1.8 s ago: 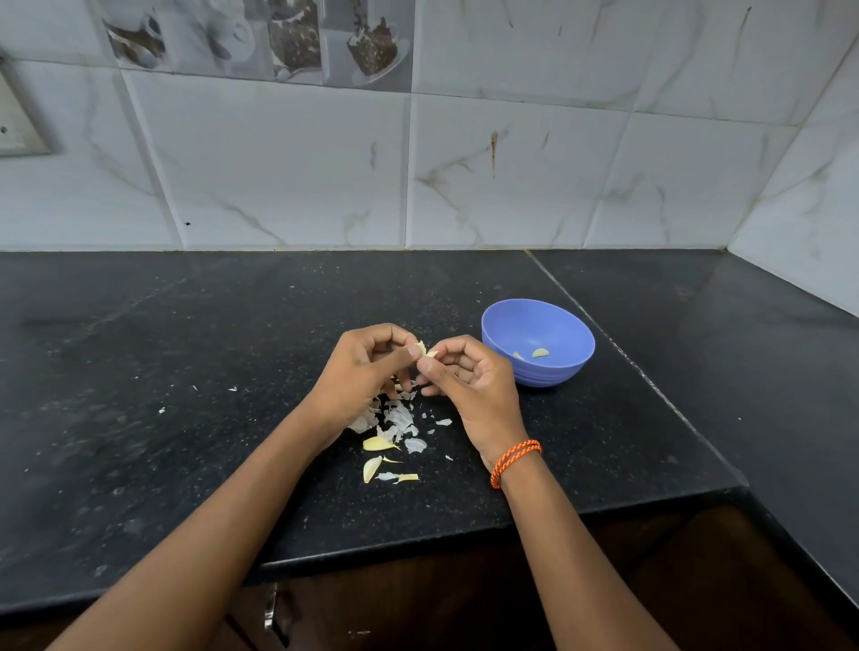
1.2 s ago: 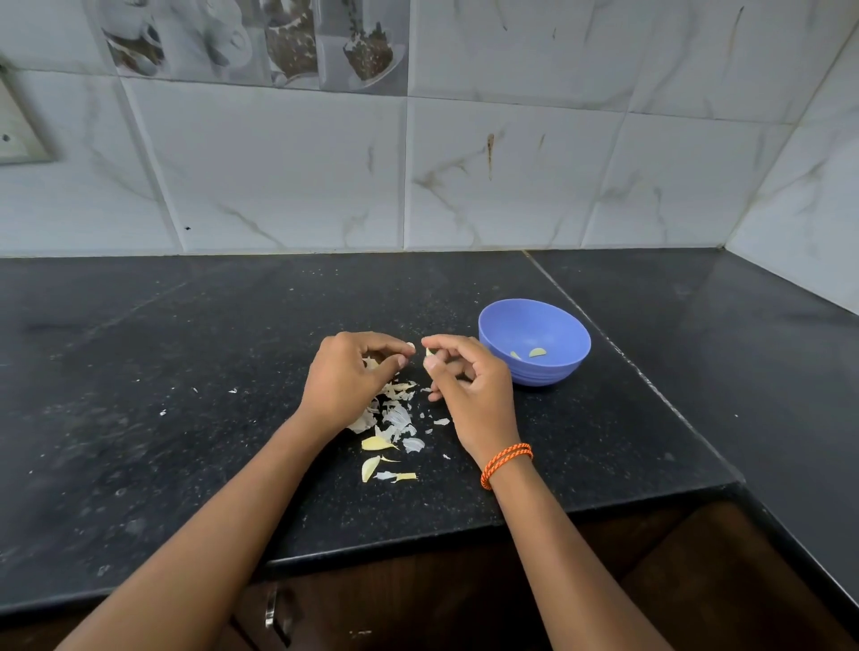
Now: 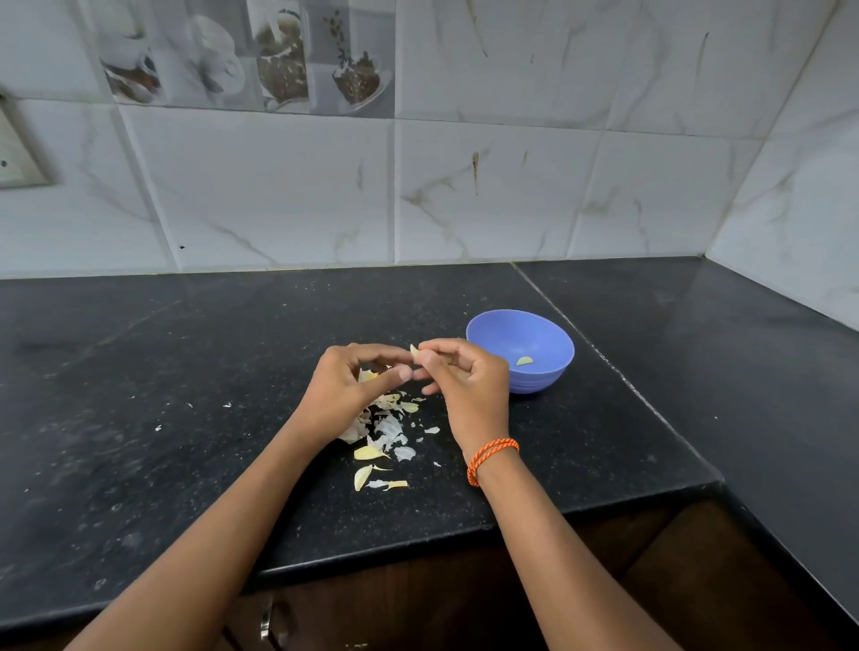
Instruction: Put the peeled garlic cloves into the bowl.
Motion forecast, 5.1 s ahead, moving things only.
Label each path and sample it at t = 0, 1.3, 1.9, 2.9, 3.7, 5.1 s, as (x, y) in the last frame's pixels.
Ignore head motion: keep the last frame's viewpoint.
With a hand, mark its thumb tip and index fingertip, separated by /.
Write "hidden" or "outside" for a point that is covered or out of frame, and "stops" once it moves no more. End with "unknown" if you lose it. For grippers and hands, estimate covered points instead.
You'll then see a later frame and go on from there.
small pale garlic clove: (416, 352) (476, 323) hidden hidden hidden hidden
small pale garlic clove: hidden hidden hidden (372, 377) (404, 358) (396, 372)
left hand: (406, 369)/(414, 358) (396, 357)/(396, 362) (392, 355)/(392, 358) (342, 344)/(360, 340) (403, 364)/(399, 358) (389, 365)/(397, 360)
right hand: (429, 354)/(424, 349) (494, 319)/(482, 326) (459, 327)/(445, 323) (371, 373)/(370, 373) (409, 364)/(408, 353) (423, 357)/(412, 356)

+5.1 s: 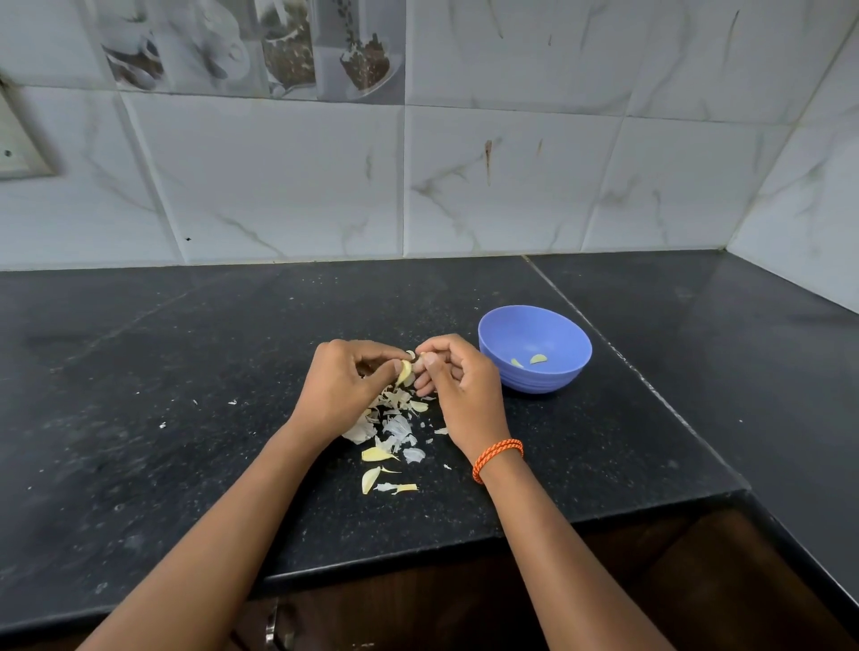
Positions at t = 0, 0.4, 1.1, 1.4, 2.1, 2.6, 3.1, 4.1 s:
small pale garlic clove: (405, 370) (412, 363) (411, 375) (413, 375) (419, 357) (420, 360) (416, 370) hidden
left hand: (398, 363)/(407, 358) (390, 366)/(404, 360) (415, 379)/(414, 371) (416, 379)/(412, 375) (391, 352)/(401, 356) (415, 368)/(420, 353) (416, 371)/(415, 383) (405, 370)/(417, 372)
right hand: (434, 355)/(422, 354) (429, 366)/(417, 349) (423, 373)/(428, 360) (424, 375)/(420, 364) (433, 357)/(427, 361) (432, 359)/(428, 364) (427, 369)/(419, 363) (439, 379)/(432, 385)

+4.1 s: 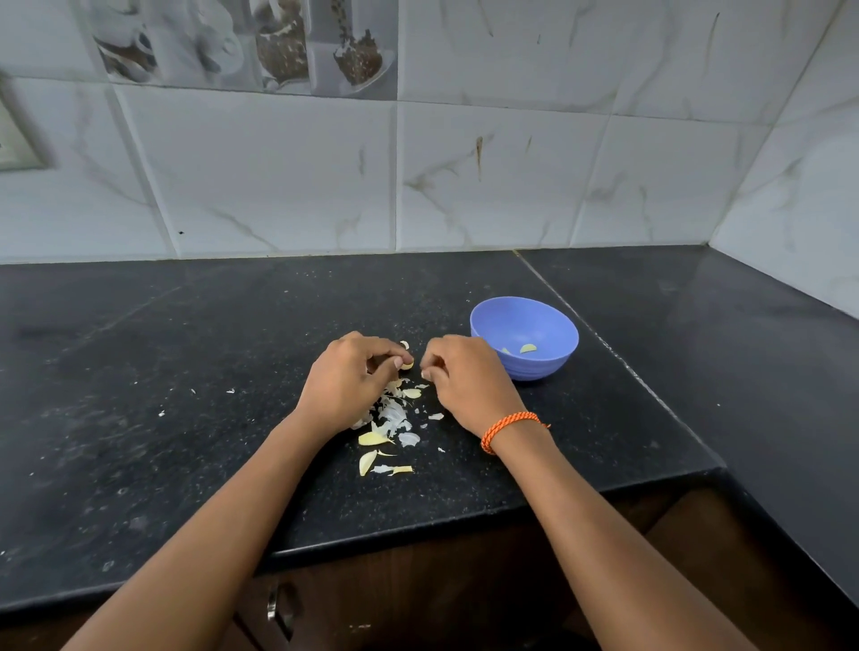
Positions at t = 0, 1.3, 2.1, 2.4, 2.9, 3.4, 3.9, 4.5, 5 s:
left hand: (400, 358)/(412, 360) (413, 360)/(420, 358) (419, 355)/(422, 355) (412, 355)/(410, 360) (411, 356)/(415, 355) (409, 355)/(413, 351) (412, 356)/(416, 349) (401, 345)/(409, 345) (406, 354)/(412, 355)
right hand: (433, 367)/(426, 372) (427, 356)/(419, 356) (430, 349)/(423, 353) (434, 349)/(427, 352) (431, 352)/(424, 353) (427, 353)/(422, 354) (427, 354)/(422, 356) (445, 343)/(426, 351) (415, 359)/(411, 350)

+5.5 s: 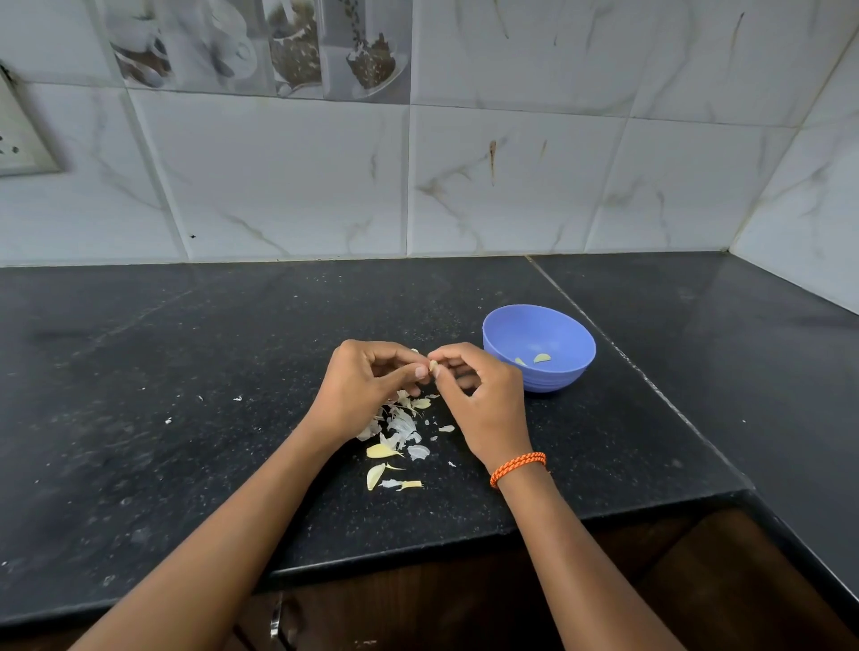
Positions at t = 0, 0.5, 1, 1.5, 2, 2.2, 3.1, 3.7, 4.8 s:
right hand: (441, 367)/(433, 359) (436, 368)/(442, 360) (433, 372)/(428, 370) (434, 368)/(430, 362) (439, 368)/(440, 358) (437, 372)/(436, 367) (439, 374)/(439, 373) (436, 369)/(463, 339) (445, 357)/(437, 362)

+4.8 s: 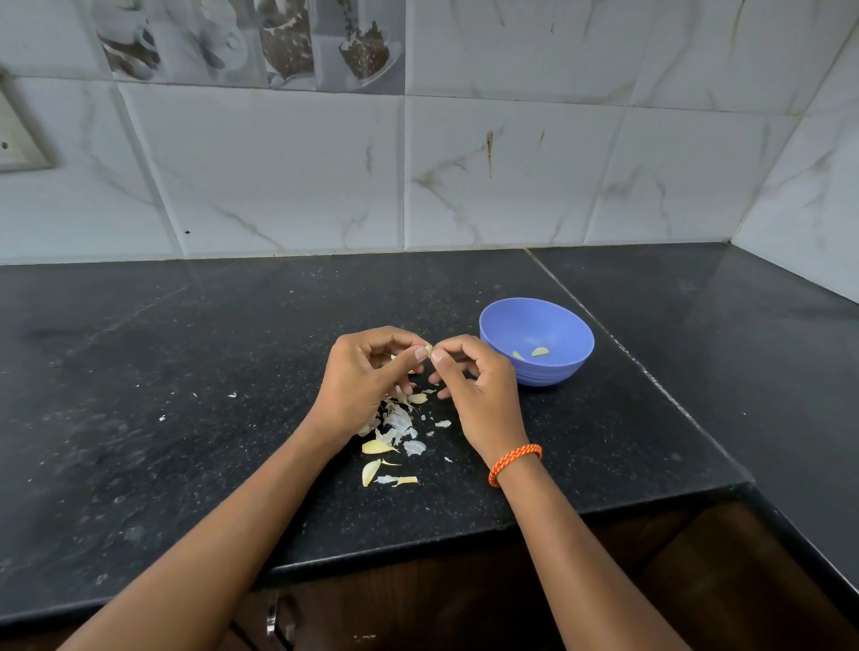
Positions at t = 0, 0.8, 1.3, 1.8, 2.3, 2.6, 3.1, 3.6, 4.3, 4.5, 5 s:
small pale garlic clove: (428, 350) (429, 359) (424, 357) (424, 359) (427, 358) (421, 357) (414, 351) (413, 363) (420, 358) (439, 329) hidden
left hand: (421, 348)/(424, 351) (420, 352)/(426, 364) (417, 357)/(425, 350) (422, 361)/(426, 349) (421, 359)/(422, 356) (416, 351)/(416, 350) (407, 345)/(410, 339) (413, 350)/(415, 344) (421, 342)/(416, 335) (399, 326)/(407, 337) (390, 324)/(399, 336)
right hand: (440, 352)/(433, 356) (438, 355)/(439, 372) (436, 367)/(429, 347) (430, 359)/(433, 362) (435, 357)/(436, 362) (434, 349)/(433, 352) (449, 343)/(431, 352) (424, 364)/(420, 370) (431, 358)/(429, 358) (452, 322)/(444, 333) (528, 322)/(529, 334)

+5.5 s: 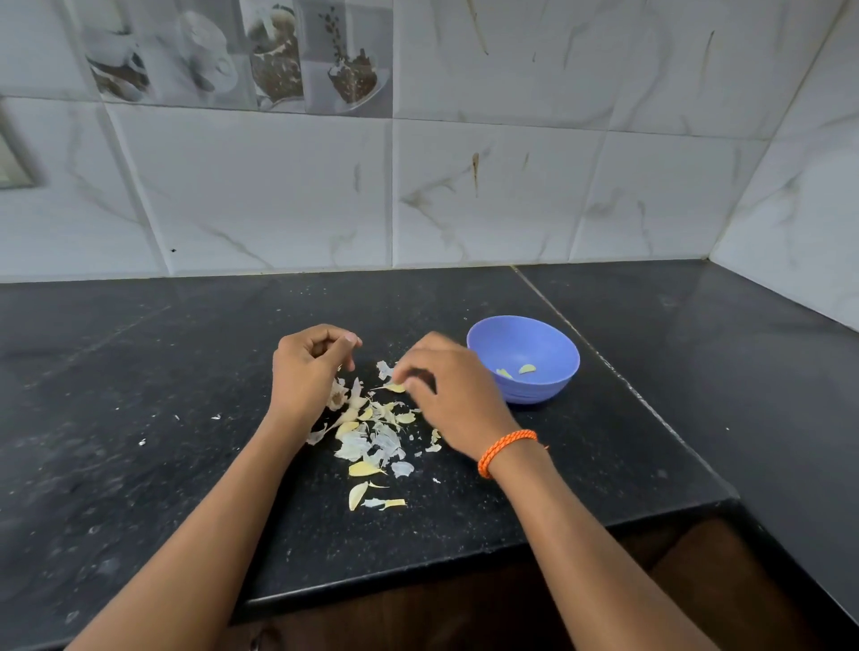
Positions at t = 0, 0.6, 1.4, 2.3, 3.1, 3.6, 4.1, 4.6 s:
yellowish garlic clove: (395, 388) (378, 376) (417, 377) (417, 380) (418, 377) (415, 384) (433, 377) (433, 372)
left hand: (350, 334)/(360, 346) (366, 343)/(376, 353) (415, 376)/(413, 382) (414, 378)/(407, 382) (414, 374)/(403, 380) (416, 385)/(406, 385) (399, 380)/(408, 382) (400, 379)/(409, 381)
right hand: (413, 377)/(396, 384) (384, 385)/(378, 388) (422, 374)/(421, 372) (425, 376)/(421, 385) (430, 375)/(422, 381) (420, 384)/(417, 377) (444, 369)/(438, 379) (447, 374)/(441, 384)

